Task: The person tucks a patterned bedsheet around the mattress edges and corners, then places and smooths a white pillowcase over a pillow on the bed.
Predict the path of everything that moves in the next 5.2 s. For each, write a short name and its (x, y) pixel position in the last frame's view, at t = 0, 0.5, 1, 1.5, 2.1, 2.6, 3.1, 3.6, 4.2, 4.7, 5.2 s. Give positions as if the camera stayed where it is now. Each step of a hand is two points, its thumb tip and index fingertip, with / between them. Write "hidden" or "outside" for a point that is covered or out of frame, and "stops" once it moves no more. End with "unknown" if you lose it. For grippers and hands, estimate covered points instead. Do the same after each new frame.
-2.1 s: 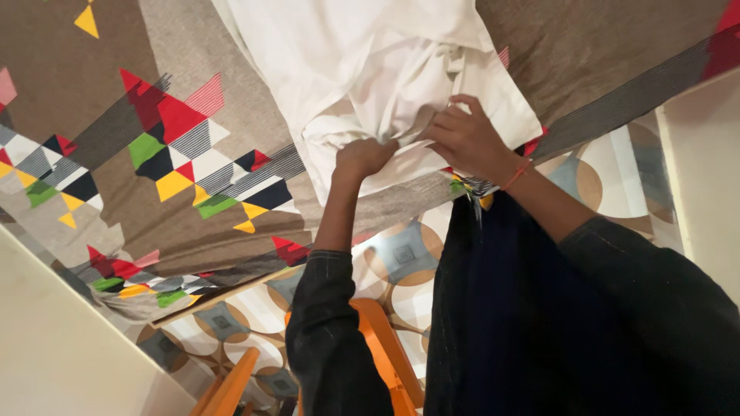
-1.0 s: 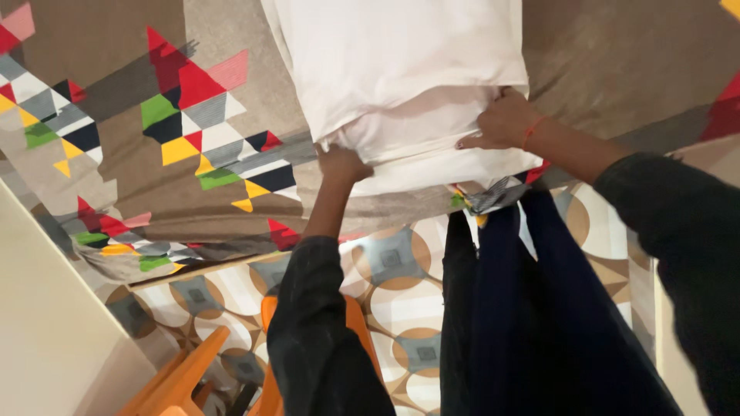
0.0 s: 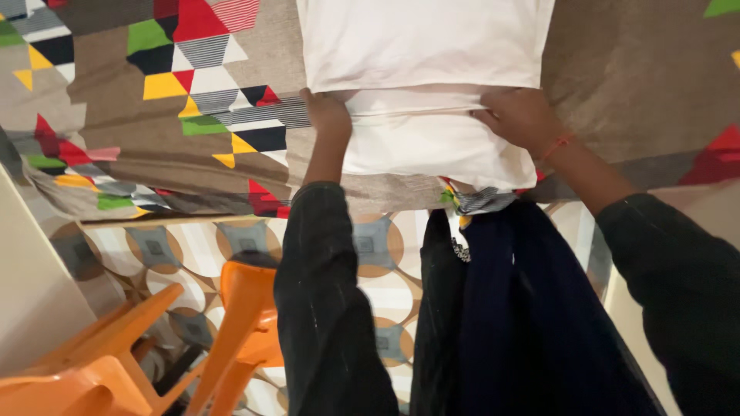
white pillow in pillowcase: (422, 58) (438, 67) (475, 75) (503, 89) (507, 88) (495, 95) (478, 87) (471, 79) (451, 70) (418, 62) (366, 11)
left hand: (337, 114)/(333, 103) (361, 141)/(353, 126) (340, 160)/(344, 144) (339, 148)/(334, 133) (326, 135)/(326, 124) (339, 142)/(330, 126) (330, 107)/(330, 102) (327, 93)/(317, 71) (359, 125)/(342, 103) (400, 87)/(363, 64) (367, 116)/(337, 107)
right hand: (474, 116)/(489, 112) (476, 141)/(516, 127) (364, 134)/(359, 130) (338, 124)/(332, 116) (349, 118)/(346, 114) (395, 129)/(400, 127) (395, 140)/(408, 128) (424, 102)/(423, 97) (463, 89)/(491, 77) (493, 110)/(531, 85) (447, 120)/(459, 91)

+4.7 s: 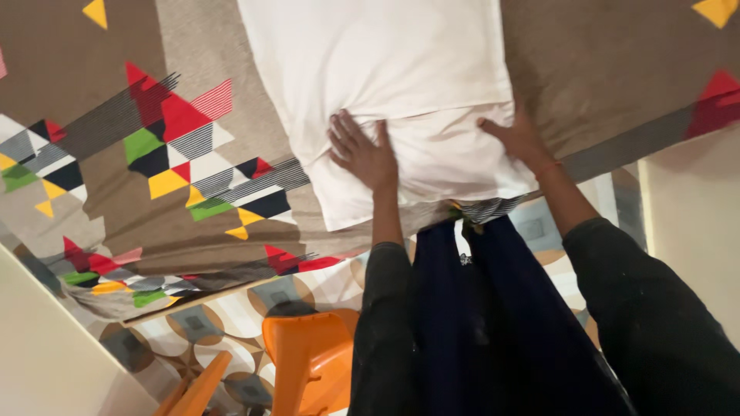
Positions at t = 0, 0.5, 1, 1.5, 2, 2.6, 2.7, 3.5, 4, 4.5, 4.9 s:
white pillow in pillowcase: (393, 81) (389, 33) outside outside (580, 142) stops
brown geometric patterned bedsheet: (231, 156) (231, 156) (231, 156) (231, 156) (231, 156) (313, 160) (312, 156) (356, 160) (382, 167) (377, 174) (379, 192)
left hand: (382, 121)/(342, 111) (360, 161)/(330, 158) (459, 117)/(457, 109) (511, 89)/(495, 72) (437, 134)/(415, 113) (341, 204)/(314, 199) (351, 208)/(326, 201) (522, 227)/(520, 203) (536, 177)/(524, 160) (539, 179)/(526, 159) (492, 227)/(481, 212)
right hand: (477, 117)/(508, 83) (436, 146)/(440, 115) (539, 128)/(521, 63) (525, 112)/(534, 75) (497, 146)/(505, 113) (421, 240)/(422, 218) (415, 250)/(416, 235) (553, 219)/(551, 207) (579, 177)/(579, 162) (566, 170)/(570, 146) (548, 207)/(539, 194)

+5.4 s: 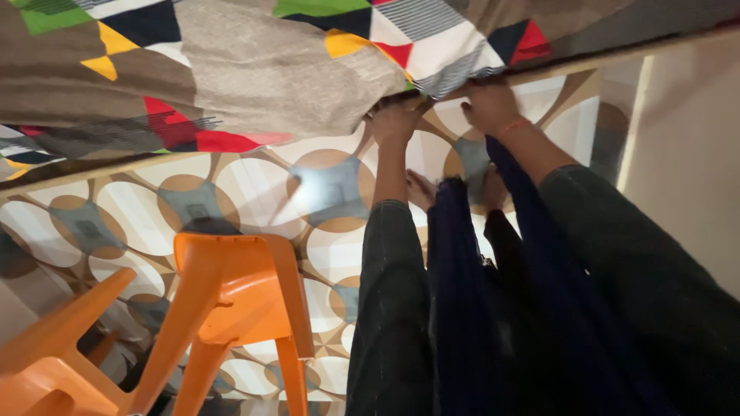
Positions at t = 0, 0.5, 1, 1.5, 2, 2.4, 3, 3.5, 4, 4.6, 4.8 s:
brown geometric patterned bedsheet: (289, 64) (273, 54) (284, 62) (310, 68) (345, 60) (342, 53) (312, 71) (275, 87) (278, 86) (265, 80) (270, 78)
left hand: (428, 101)/(398, 85) (404, 97)/(390, 91) (383, 102)/(368, 110) (468, 97)/(460, 82) (484, 96)/(464, 84) (486, 91)/(460, 86) (354, 136)/(335, 146) (298, 123)/(296, 117) (327, 111)/(318, 107) (337, 114)/(323, 109) (328, 126)/(323, 117)
right hand: (458, 105)/(460, 90) (447, 89)/(450, 82) (454, 100)/(459, 91) (506, 70)/(509, 67) (494, 99)/(502, 87) (491, 105)/(496, 93) (404, 128)/(397, 122) (337, 127)/(338, 109) (365, 135)/(375, 112) (365, 122)/(370, 113) (390, 88)/(391, 97)

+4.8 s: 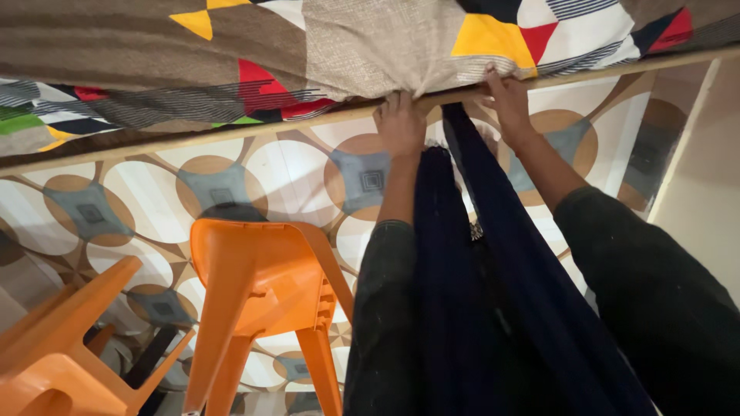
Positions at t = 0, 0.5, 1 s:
left hand: (412, 107)/(407, 97) (424, 118)/(418, 109) (441, 91)/(422, 78)
right hand: (488, 70)/(481, 80) (478, 97)/(479, 91) (477, 109)/(481, 102)

